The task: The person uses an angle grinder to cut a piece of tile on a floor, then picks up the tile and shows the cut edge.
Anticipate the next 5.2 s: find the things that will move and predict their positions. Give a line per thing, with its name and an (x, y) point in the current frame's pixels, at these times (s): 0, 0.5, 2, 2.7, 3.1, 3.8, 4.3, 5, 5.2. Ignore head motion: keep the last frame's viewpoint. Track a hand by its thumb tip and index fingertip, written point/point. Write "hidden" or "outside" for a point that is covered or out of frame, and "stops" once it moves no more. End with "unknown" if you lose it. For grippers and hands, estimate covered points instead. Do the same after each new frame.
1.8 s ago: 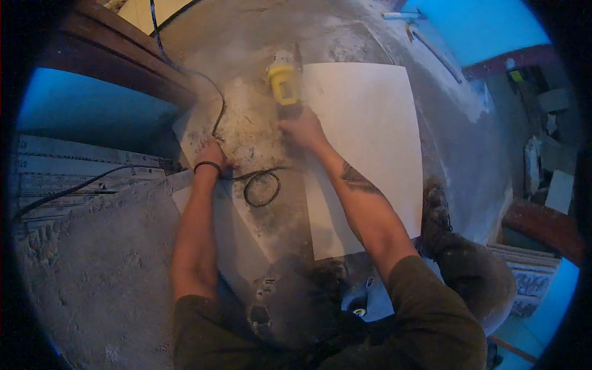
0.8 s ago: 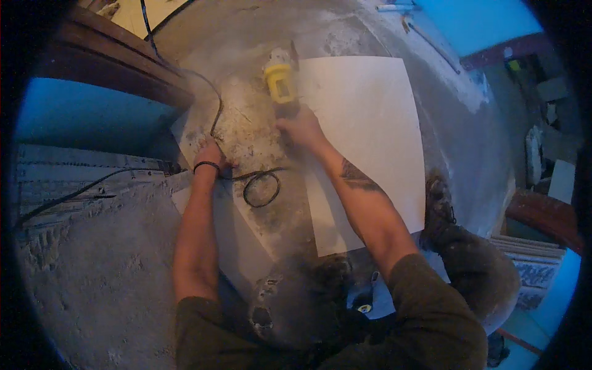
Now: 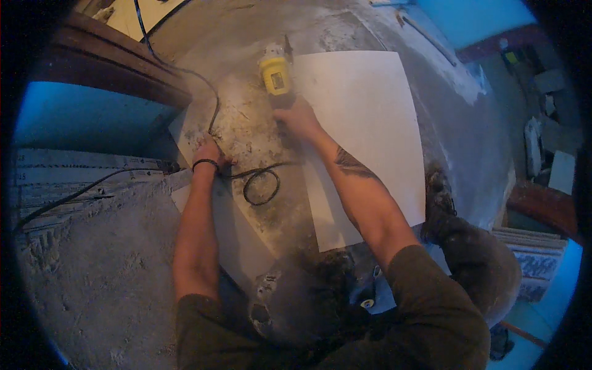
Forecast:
yellow angle grinder: (277, 77) (281, 84) (280, 90) (277, 86) (281, 86) (277, 88) (284, 88) (278, 89) (280, 90)
right hand: (272, 115)/(287, 103) (277, 126)/(291, 113) (276, 131)/(291, 118) (280, 122)/(288, 112) (282, 123)/(290, 115) (274, 128)/(291, 118) stops

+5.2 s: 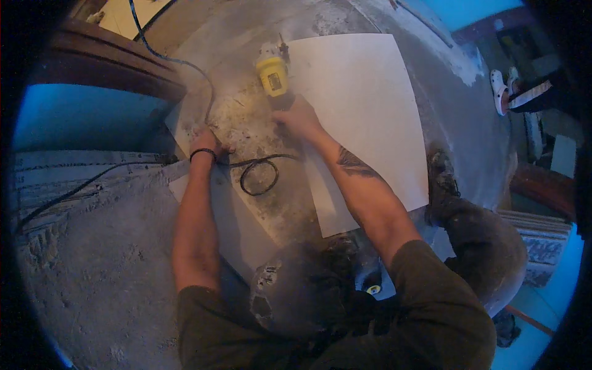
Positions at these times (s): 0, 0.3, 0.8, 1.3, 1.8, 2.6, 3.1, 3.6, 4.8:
yellow angle grinder: (273, 77) (274, 76) (272, 84) (271, 86) (274, 83) (272, 82) (273, 86) (278, 87) (281, 88)
right hand: (272, 116)/(289, 103) (271, 116)/(289, 101) (273, 128)/(290, 103) (277, 126)/(286, 108) (276, 123)/(289, 105) (276, 122)/(293, 106) (274, 125)/(292, 109) (277, 126)/(293, 111) (278, 128)/(291, 114)

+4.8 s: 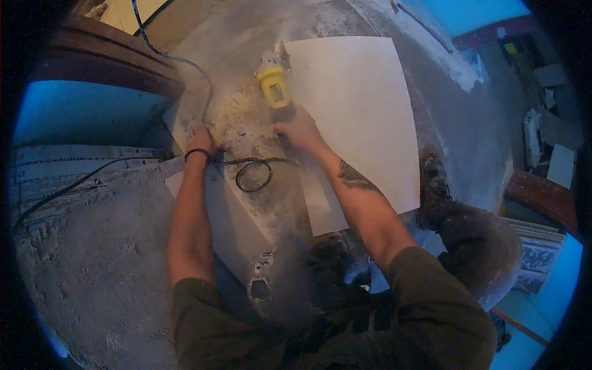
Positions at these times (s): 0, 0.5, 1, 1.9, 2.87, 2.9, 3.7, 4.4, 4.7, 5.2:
yellow angle grinder: (275, 88) (271, 91) (272, 91) (271, 94) (273, 96) (272, 96) (269, 80) outside outside outside
left hand: (222, 148)/(196, 123) (222, 148)/(196, 123) (221, 147)/(195, 122) (223, 149)/(198, 125) (224, 150)/(196, 122) (224, 150)/(195, 122) (225, 149)/(199, 125) (249, 134)/(235, 121) (260, 150)/(237, 132) (389, 72)/(359, 56)
right hand: (271, 128)/(285, 114) (270, 131)/(286, 117) (270, 131)/(286, 117) (271, 135)/(286, 119) (271, 136)/(286, 121) (271, 136)/(286, 121) (275, 127)/(288, 107) (408, 41)/(398, 18) (393, 35)/(385, 7) (406, 40)/(391, 6)

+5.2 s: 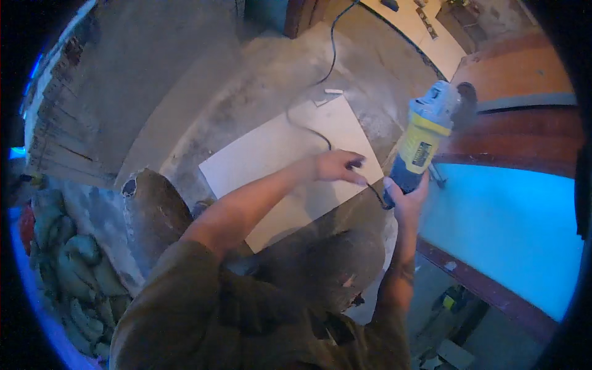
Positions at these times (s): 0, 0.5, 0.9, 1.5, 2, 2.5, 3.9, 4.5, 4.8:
yellow angle grinder: (422, 142) (431, 144) (438, 118) (505, 198) (394, 135) (383, 133) (342, 118) (297, 107) (292, 109)
large white tile: (291, 166) (291, 166) (291, 166) (291, 166) (305, 152) (296, 150) (267, 154) (284, 156) (284, 156)
left hand: (355, 183)/(359, 160) (424, 169)/(419, 146) (356, 99)/(353, 98) (401, 156)/(393, 151) (271, 134)/(250, 117) (265, 113)/(256, 115) (229, 124)/(215, 120) (306, 112)/(302, 110) (296, 110)/(295, 112)
right hand: (385, 180)/(408, 162) (396, 184)/(417, 168) (401, 147)/(422, 132) (477, 220)/(495, 207) (389, 166)/(400, 147) (376, 168)/(385, 147) (346, 150)/(352, 135) (316, 141)/(316, 129) (311, 137)/(312, 125)

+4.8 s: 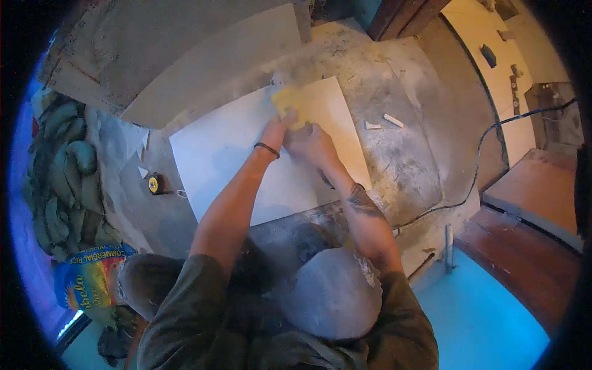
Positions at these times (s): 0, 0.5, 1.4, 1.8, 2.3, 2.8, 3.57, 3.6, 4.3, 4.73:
yellow angle grinder: (290, 106) (294, 109) (295, 108) (293, 108) (292, 107) (291, 106) (293, 107) (294, 107) (300, 100) (298, 99)

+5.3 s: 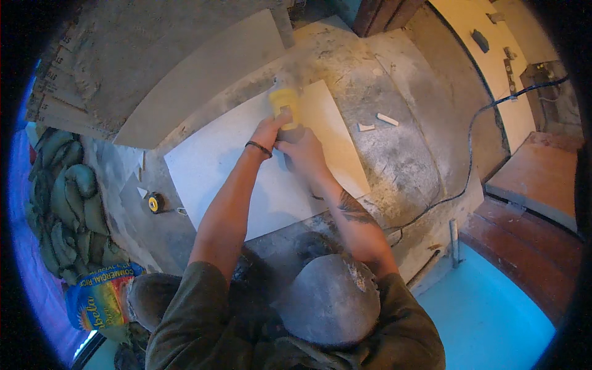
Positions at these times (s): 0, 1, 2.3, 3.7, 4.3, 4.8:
yellow angle grinder: (286, 106) (278, 137) (284, 117) (285, 116) (280, 118) (280, 116)
left hand: (287, 110)/(293, 116) (284, 143)/(289, 139) (285, 124)/(293, 123) stops
right hand: (281, 144)/(295, 136) (283, 178)/(301, 159) (291, 158)/(304, 139) stops

